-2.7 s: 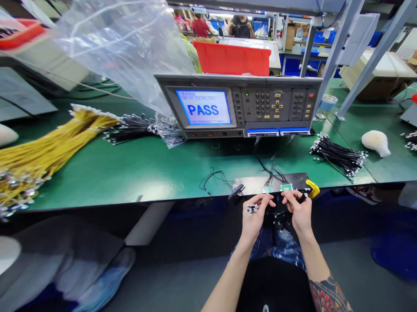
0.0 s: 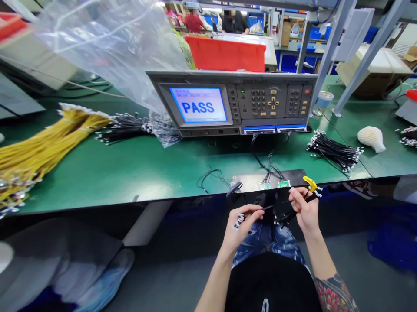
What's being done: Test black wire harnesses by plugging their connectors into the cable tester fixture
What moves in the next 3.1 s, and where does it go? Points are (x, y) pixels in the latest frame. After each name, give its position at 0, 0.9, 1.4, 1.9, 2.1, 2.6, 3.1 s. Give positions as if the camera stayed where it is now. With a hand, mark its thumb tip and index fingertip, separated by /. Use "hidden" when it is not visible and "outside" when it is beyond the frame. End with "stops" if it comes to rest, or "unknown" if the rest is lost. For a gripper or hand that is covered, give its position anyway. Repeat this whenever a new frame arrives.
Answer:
small bunch of black wire harnesses: (240, 221) (246, 211) (251, 206) (253, 204) (254, 203) (252, 211) (268, 223)
bundle of black wire harnesses with white connectors: (296, 209) (291, 203) (291, 203) (291, 202) (292, 202) (292, 210) (285, 214)
single black wire harness: (275, 205) (277, 210) (275, 205) (276, 204) (277, 204) (279, 217) hidden
left hand: (264, 210)/(264, 212) (269, 196)/(272, 201) (269, 191)/(271, 196) (267, 188)/(270, 195) (267, 188)/(271, 195) (272, 198)/(273, 205) (279, 221)/(276, 241)
right hand: (292, 189)/(291, 192) (282, 187)/(284, 191) (283, 186)/(284, 191) (283, 186)/(283, 191) (283, 184)/(284, 191) (288, 192)/(288, 204) (267, 220)/(265, 220)

